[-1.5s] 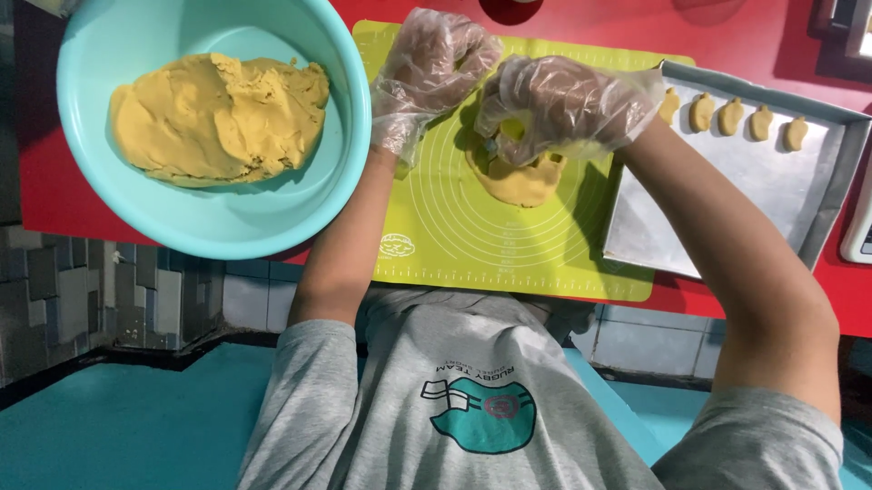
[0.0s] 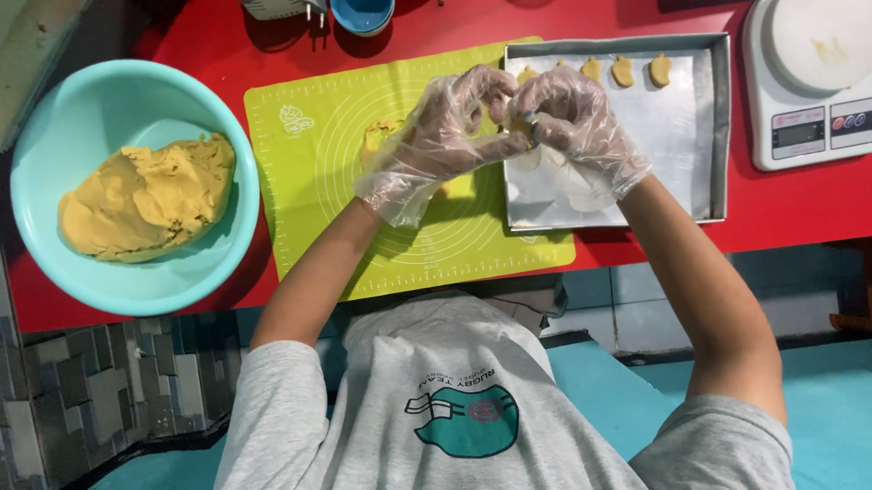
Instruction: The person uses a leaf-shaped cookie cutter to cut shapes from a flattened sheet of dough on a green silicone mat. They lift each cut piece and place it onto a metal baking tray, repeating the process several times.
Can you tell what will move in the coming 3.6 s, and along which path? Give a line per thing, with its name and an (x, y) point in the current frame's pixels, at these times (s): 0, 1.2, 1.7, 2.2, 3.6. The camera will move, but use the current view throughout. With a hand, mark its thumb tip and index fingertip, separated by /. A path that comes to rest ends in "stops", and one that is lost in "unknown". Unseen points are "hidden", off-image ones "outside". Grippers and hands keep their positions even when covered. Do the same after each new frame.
leaf-shaped metal cookie cutter with dough piece: (519, 120) (607, 120) (609, 120) (606, 117) (602, 122)
left hand: (528, 141)/(516, 95) (391, 46)/(396, 36) (365, 37)/(371, 31) (373, 40)/(379, 35) (586, 176)/(600, 106)
right hand: (530, 127)/(523, 110) (625, 124)/(600, 93) (594, 133)/(621, 99) (597, 137)/(612, 95) (592, 139)/(607, 103)

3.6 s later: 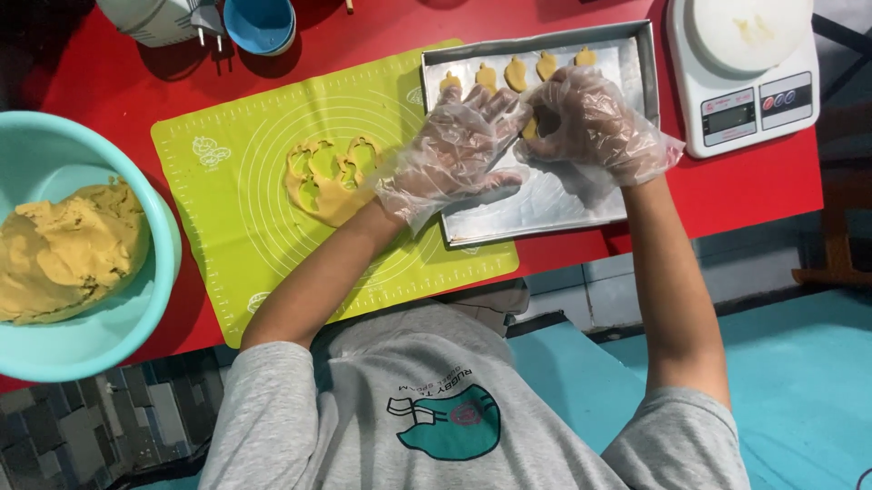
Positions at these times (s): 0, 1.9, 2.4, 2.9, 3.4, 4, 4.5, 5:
left hand: (519, 183)/(526, 108) (525, 177)/(535, 108) (500, 150)/(529, 102) (521, 181)/(536, 120) (527, 186)/(541, 118) (531, 185)/(541, 118) (517, 140)/(513, 108) (483, 62)/(515, 47)
right hand: (522, 144)/(534, 105) (536, 131)/(533, 110) (521, 130)/(529, 97) (525, 139)/(531, 98) (530, 145)/(542, 103) (519, 131)/(502, 127) (541, 154)/(550, 109) (535, 143)/(549, 142)

